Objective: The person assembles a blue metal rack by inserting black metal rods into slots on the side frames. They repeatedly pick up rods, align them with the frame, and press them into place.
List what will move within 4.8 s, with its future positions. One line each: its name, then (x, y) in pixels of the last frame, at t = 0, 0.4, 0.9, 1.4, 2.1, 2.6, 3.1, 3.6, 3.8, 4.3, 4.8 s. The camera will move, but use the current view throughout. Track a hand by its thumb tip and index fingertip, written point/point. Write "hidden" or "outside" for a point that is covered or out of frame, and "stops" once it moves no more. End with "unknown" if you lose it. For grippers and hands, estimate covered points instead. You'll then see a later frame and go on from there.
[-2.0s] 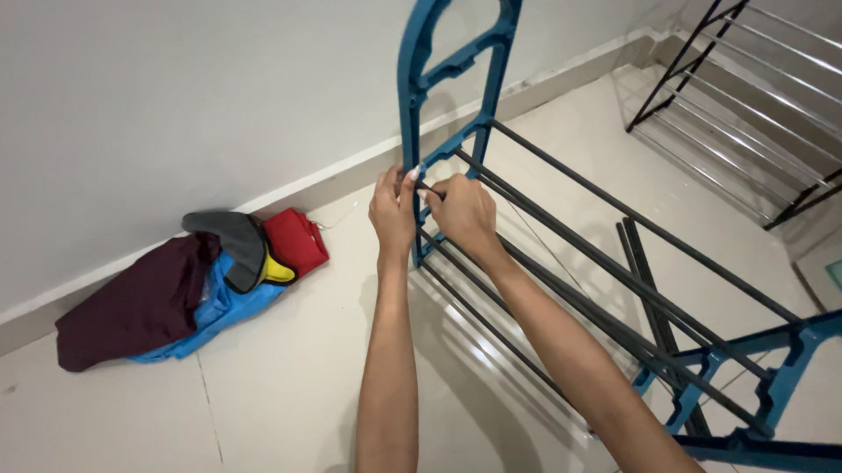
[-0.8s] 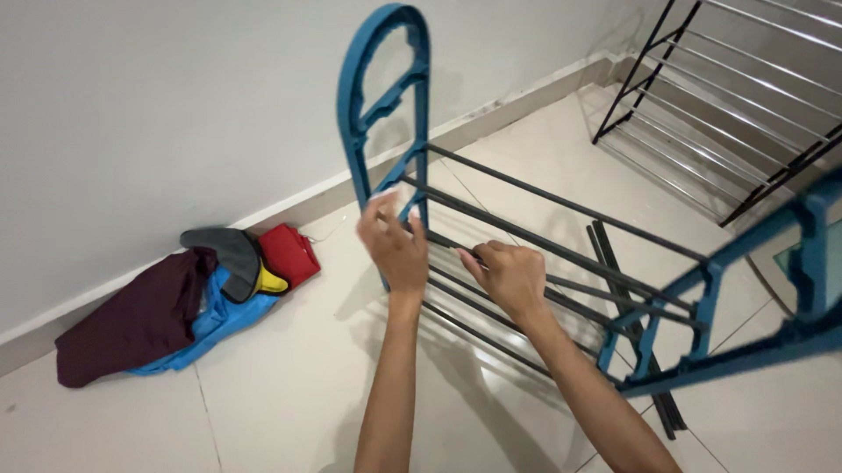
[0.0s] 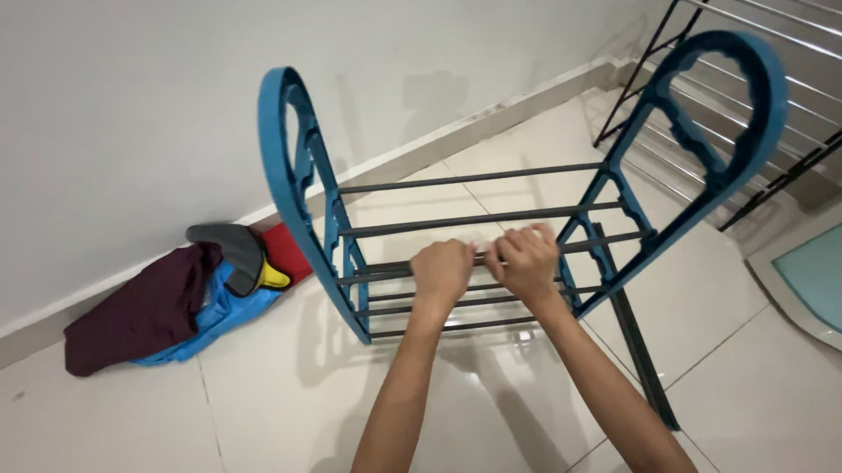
blue shoe rack with black rods: (474, 236) (477, 235) (452, 251) (454, 253) (435, 280) (432, 286) (435, 279) stops
black metal rod: (487, 256) (490, 254) (474, 259) (478, 274) (507, 295) (511, 297) stops
left hand: (474, 242)/(461, 262) (495, 239)/(475, 260) (514, 244)/(499, 261) (547, 249)/(539, 255) (554, 248)/(543, 252) (560, 227)/(566, 186) (567, 201)/(570, 176) (568, 199)/(572, 175) (570, 199)/(572, 175) (567, 196)/(572, 174) (565, 193)/(568, 175)
right hand: (491, 242)/(500, 251) (538, 231)/(543, 242) (523, 224)/(529, 233) (628, 211)/(669, 195) (607, 175)/(618, 147) (589, 172)/(587, 160) (588, 187)/(577, 183) (589, 186)/(578, 184) (592, 186)/(579, 185) (593, 183)/(579, 183) (595, 174)/(598, 162)

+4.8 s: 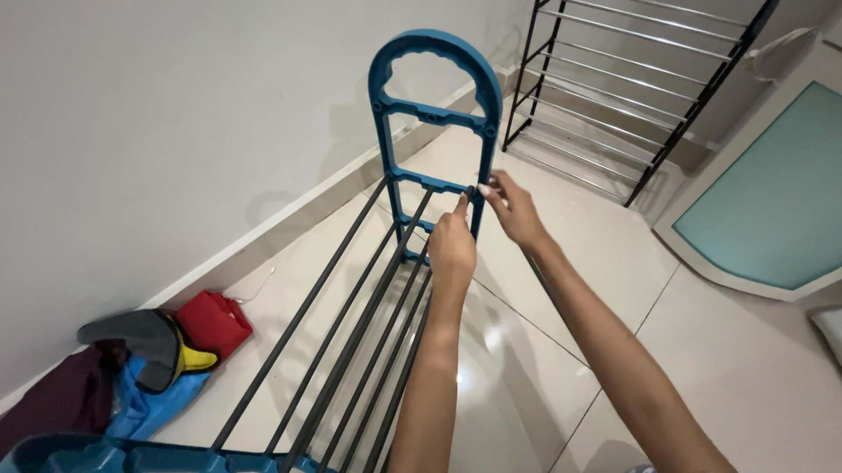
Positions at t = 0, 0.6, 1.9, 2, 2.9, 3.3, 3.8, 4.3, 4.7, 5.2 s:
black metal rod: (438, 322) (435, 327) (432, 327) (430, 328) (422, 328) (425, 326) (425, 328) (429, 325) (427, 319) (421, 324)
left hand: (460, 214)/(461, 195) (459, 219)/(461, 195) (458, 220)/(461, 197) (459, 217)/(461, 194) (460, 227)/(466, 204) (462, 231)/(467, 205) (463, 226)/(467, 205) (467, 223)/(467, 207) (466, 222)/(462, 233) (470, 224)/(462, 236)
right hand: (484, 190)/(486, 177) (478, 183)/(487, 161) (472, 185)/(489, 170) (474, 183)/(488, 168) (474, 181)/(489, 169) (475, 181)/(488, 169) (472, 183)/(487, 167) (471, 185)/(485, 182) (476, 176)/(483, 192) (467, 193)/(473, 190)

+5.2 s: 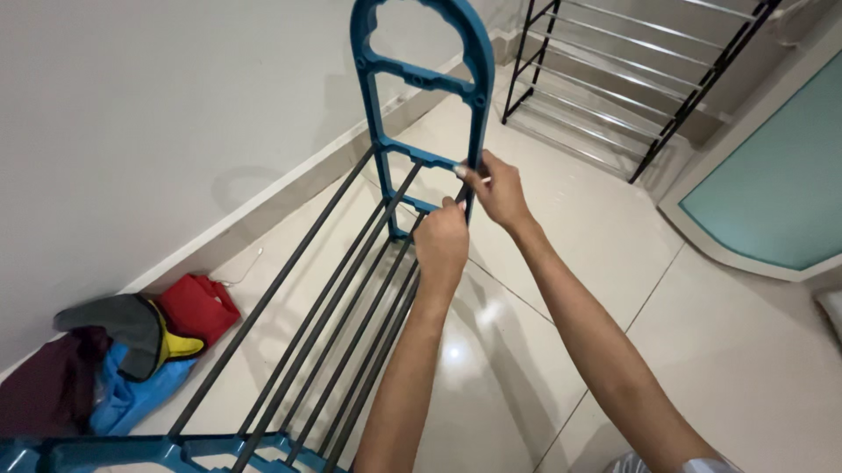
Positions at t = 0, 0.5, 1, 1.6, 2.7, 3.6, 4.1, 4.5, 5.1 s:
blue shoe rack with black rods: (331, 302) (351, 281) (364, 257) (385, 254) (404, 245) (393, 244) (407, 236) (406, 233) (402, 229)
black metal rod: (410, 306) (404, 302) (363, 288) (372, 291) (398, 277) (388, 279) (408, 261) stops
left hand: (462, 203)/(454, 215) (479, 228)/(463, 231) (464, 273)/(437, 267) (429, 281)/(416, 293) (269, 229)/(216, 226) (287, 257)/(285, 242) (226, 285)/(197, 273) (227, 278)/(203, 271) (345, 298)/(330, 273)
right hand: (460, 169)/(466, 166) (491, 180)/(503, 185) (517, 238)/(569, 220) (426, 261)/(440, 278) (367, 237)/(370, 220) (357, 299)/(361, 281) (356, 279)/(376, 272) (355, 279)/(379, 276) (395, 284)/(398, 258)

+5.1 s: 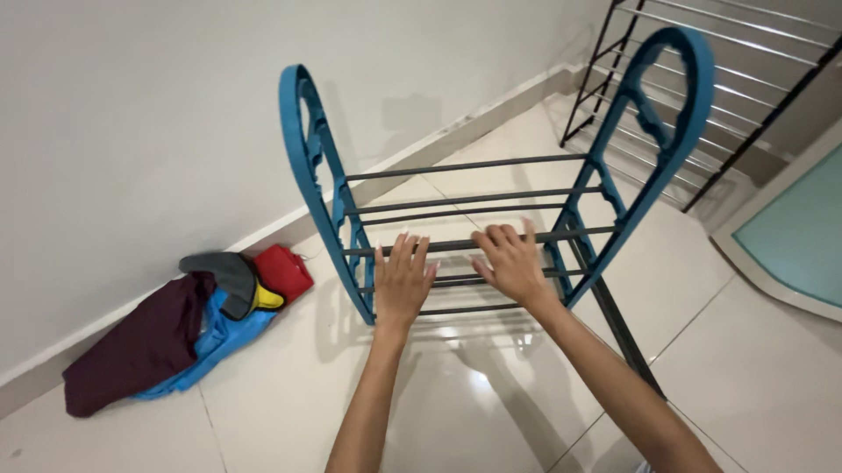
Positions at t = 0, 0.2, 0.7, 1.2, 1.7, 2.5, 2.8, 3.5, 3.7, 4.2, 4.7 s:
blue shoe rack with black rods: (471, 223) (468, 228) (427, 243) (399, 250) stops
black metal rod: (480, 242) (477, 250) (445, 272) (430, 275) stops
black metal rod: (613, 305) (613, 305) (613, 305) (613, 305) (613, 305) (613, 305) (619, 307) (638, 285) (645, 265) (632, 249) (514, 207)
left hand: (431, 265)/(423, 241) (441, 261)/(427, 253) (423, 263)/(414, 276) (483, 268)/(478, 242) (584, 287)/(590, 255) (619, 314)/(619, 291) (622, 321)/(618, 301) (648, 294)/(635, 268) (663, 283)/(651, 259) (641, 276)/(636, 257) (529, 248)/(516, 231)
right hand: (474, 260)/(479, 237) (511, 262)/(513, 236) (478, 277)/(484, 256) (518, 284)/(512, 251) (614, 293)/(619, 264) (640, 333)/(650, 314) (636, 335)/(645, 321) (653, 324)/(658, 318) (658, 323)/(664, 315) (604, 303)/(613, 295) (513, 269)/(523, 249)

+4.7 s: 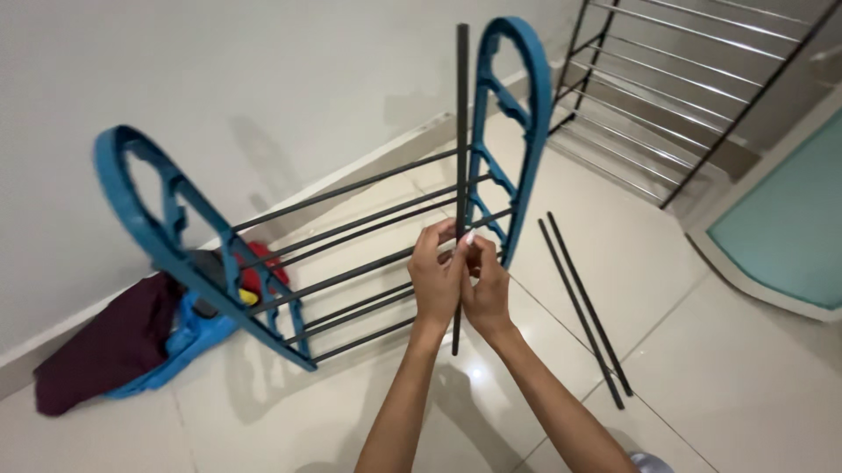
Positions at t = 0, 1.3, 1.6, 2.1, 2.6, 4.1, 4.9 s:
blue shoe rack with black rods: (375, 250) (407, 258) (422, 265) (475, 294) (475, 290) (475, 304) (480, 307)
black metal rod: (460, 197) (450, 208) (449, 205) (470, 222) (478, 230) (540, 212) (547, 231)
left hand: (468, 236)/(457, 220) (387, 237)/(380, 245) (409, 250)/(398, 257) (461, 275)/(445, 287) (376, 223)/(346, 200) (377, 185)/(361, 144) (349, 185)/(335, 134)
right hand: (458, 257)/(468, 237) (409, 192)/(422, 194) (409, 192)/(413, 187) (430, 202)/(440, 206) (436, 208)/(437, 205) (446, 167)/(445, 161) (439, 179)/(429, 162)

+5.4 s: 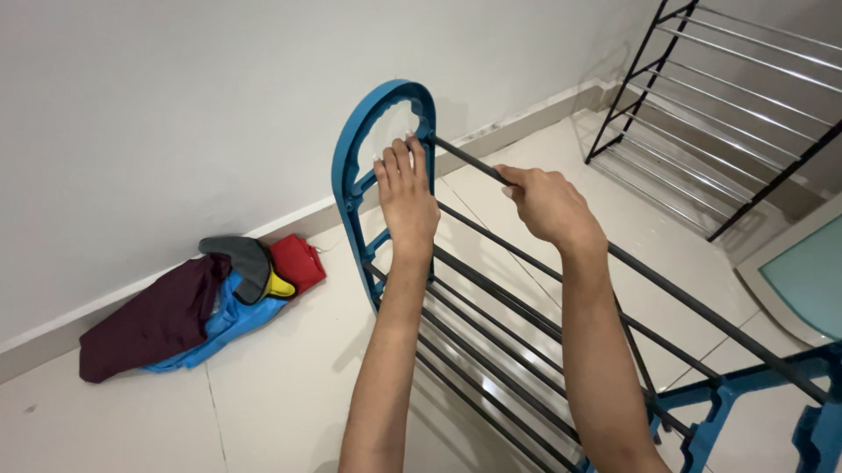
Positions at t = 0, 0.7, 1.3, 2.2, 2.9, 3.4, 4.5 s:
blue shoe rack with black rods: (530, 322) (531, 322) (531, 320) (532, 321) (535, 321) (534, 323) (507, 319)
black metal rod: (618, 256) (616, 251) (616, 248) (627, 238) (630, 230) (627, 212) (565, 191)
left hand: (412, 189)/(407, 135) (413, 188)/(406, 134) (425, 179)/(406, 130) (416, 169)/(407, 127) (420, 167)/(410, 132) (430, 167)/(410, 132) (429, 175)/(423, 143)
right hand: (510, 187)/(500, 170) (504, 183)/(497, 166) (496, 171)/(493, 164) (503, 168)/(496, 160) (507, 167)/(499, 161) (498, 161)/(494, 163) (442, 180)/(444, 169)

